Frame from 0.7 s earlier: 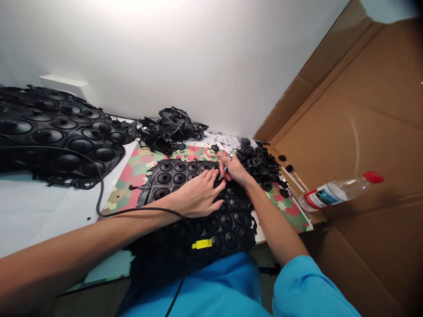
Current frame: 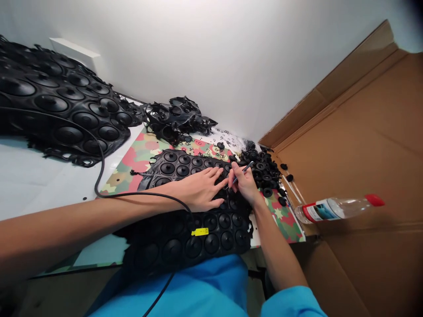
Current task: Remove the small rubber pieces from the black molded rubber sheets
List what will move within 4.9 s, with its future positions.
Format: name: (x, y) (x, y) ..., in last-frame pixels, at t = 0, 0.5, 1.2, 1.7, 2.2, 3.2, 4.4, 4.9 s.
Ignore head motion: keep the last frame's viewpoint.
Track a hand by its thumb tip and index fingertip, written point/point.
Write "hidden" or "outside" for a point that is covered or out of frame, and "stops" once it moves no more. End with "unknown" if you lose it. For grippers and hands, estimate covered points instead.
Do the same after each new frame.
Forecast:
blue metal tweezers: (240, 175) (240, 176) (233, 175) (236, 179) (246, 185) (247, 190) (245, 187) (243, 191)
left hand: (222, 201)/(226, 180) (222, 201)/(225, 181) (223, 201)/(219, 188) (222, 200)/(219, 186) (221, 200)/(227, 179) stops
right hand: (232, 162)/(229, 186) (230, 165)/(228, 189) (220, 171)/(229, 196) (225, 170)/(229, 196) (239, 177)/(232, 201) (236, 181)/(234, 206) (237, 177)/(232, 204) (231, 181)/(233, 208)

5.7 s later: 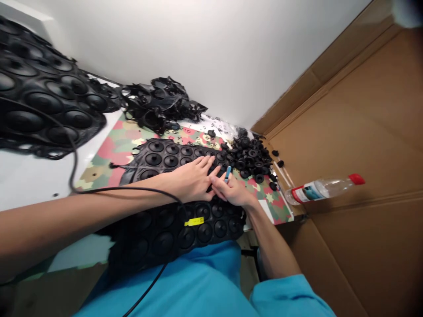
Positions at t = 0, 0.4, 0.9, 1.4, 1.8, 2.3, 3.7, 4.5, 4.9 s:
blue metal tweezers: (226, 179) (247, 185) (247, 198) (249, 199) (248, 201) (246, 203) (248, 216) (249, 214) (249, 213)
left hand: (212, 189)/(220, 166) (215, 187)/(220, 166) (216, 188)/(221, 165) (218, 187)/(222, 165) (220, 187)/(223, 167) (222, 203)/(233, 180) (223, 199)/(235, 185) (222, 193)/(231, 178) (221, 193)/(230, 178)
right hand: (210, 176)/(225, 198) (238, 170)/(237, 201) (236, 186)/(229, 212) (238, 186)/(231, 213) (237, 188)/(231, 215) (229, 193)/(231, 217) (246, 203)/(234, 233) (245, 200)/(236, 230) (240, 199)/(234, 229)

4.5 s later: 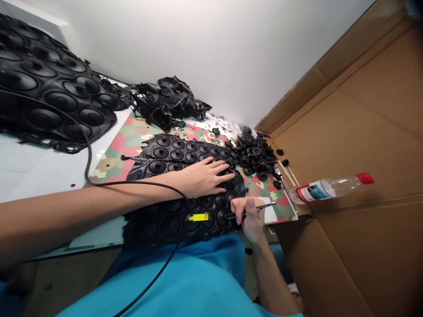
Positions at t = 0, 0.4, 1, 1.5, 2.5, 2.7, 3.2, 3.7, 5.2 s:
blue metal tweezers: (251, 210) (251, 209) (247, 203) (248, 202) (248, 207) (242, 210) (252, 205) (262, 205) (233, 205)
right hand: (247, 196)/(238, 226) (243, 196)/(236, 225) (242, 188)/(235, 219) (239, 189)/(235, 221) (237, 197)/(237, 227) (225, 203)/(237, 229) (261, 189)/(250, 217) (259, 189)/(244, 218) (220, 192)/(220, 225)

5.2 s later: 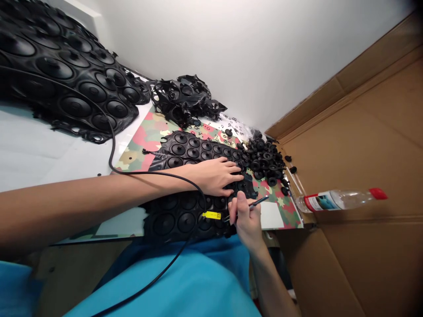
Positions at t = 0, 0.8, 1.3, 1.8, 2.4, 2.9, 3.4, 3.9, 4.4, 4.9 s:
blue metal tweezers: (247, 208) (247, 213) (238, 228) (263, 200) (250, 191) (246, 195) (244, 192) (238, 198) (251, 188) (258, 167)
left hand: (233, 192)/(243, 179) (233, 193)/(245, 177) (233, 195)/(246, 177) (234, 193)/(245, 179) (235, 194)/(244, 182) (234, 193)/(241, 183) (234, 193)/(243, 181) (230, 187)/(244, 182) (232, 192)/(240, 181) (226, 185)/(238, 169)
right hand: (235, 194)/(233, 226) (233, 204)/(239, 236) (213, 221)/(237, 239) (254, 185)/(245, 217) (239, 176)/(231, 205) (237, 180)/(230, 207) (231, 180)/(230, 208) (219, 190)/(230, 217) (244, 174)/(242, 204) (249, 151)/(239, 176)

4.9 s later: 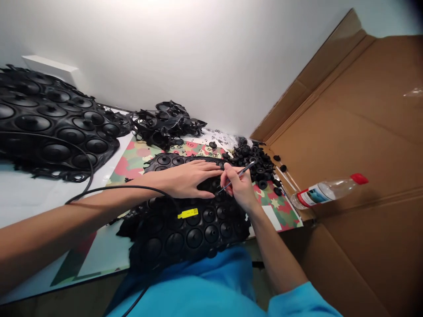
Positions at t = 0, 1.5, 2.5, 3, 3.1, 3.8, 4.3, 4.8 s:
blue metal tweezers: (237, 176) (222, 179) (221, 180) (222, 182) (221, 181) (223, 179) (220, 177) (214, 177)
left hand: (214, 198)/(224, 180) (209, 197)/(211, 192) (210, 201)/(214, 190) (209, 198)/(213, 189) (209, 197)/(214, 190) (208, 194)/(217, 186) (209, 195)/(215, 186) (211, 196)/(213, 185)
right hand: (224, 164)/(222, 187) (210, 170)/(212, 194) (208, 174)/(217, 200) (204, 177)/(219, 203) (206, 174)/(217, 201) (212, 168)/(214, 194) (209, 170)/(214, 198) (202, 175)/(214, 198)

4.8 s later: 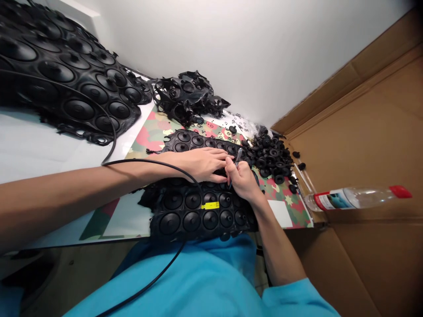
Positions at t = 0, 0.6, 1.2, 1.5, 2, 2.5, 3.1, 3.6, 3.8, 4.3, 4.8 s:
blue metal tweezers: (236, 163) (236, 172) (247, 167) (246, 161) (247, 150) (243, 151) (239, 151) (237, 151) (236, 151) (236, 152) (242, 146)
left hand: (228, 181)/(229, 170) (226, 180)/(230, 171) (224, 180)/(232, 171) (224, 178)/(231, 173) (224, 171)/(225, 168) (225, 170)/(226, 168) (225, 171)/(225, 168) (223, 171)/(225, 169) (223, 170)/(223, 165) (223, 169)/(221, 160) (224, 170)/(225, 156)
right hand: (225, 158)/(232, 184) (221, 167)/(236, 185) (237, 156)/(234, 184) (236, 149)/(232, 171) (240, 138)/(231, 162) (236, 140)/(230, 164) (231, 140)/(229, 167) (227, 144)/(228, 169) (228, 144)/(228, 168) (227, 144)/(229, 168) (235, 132)/(230, 160)

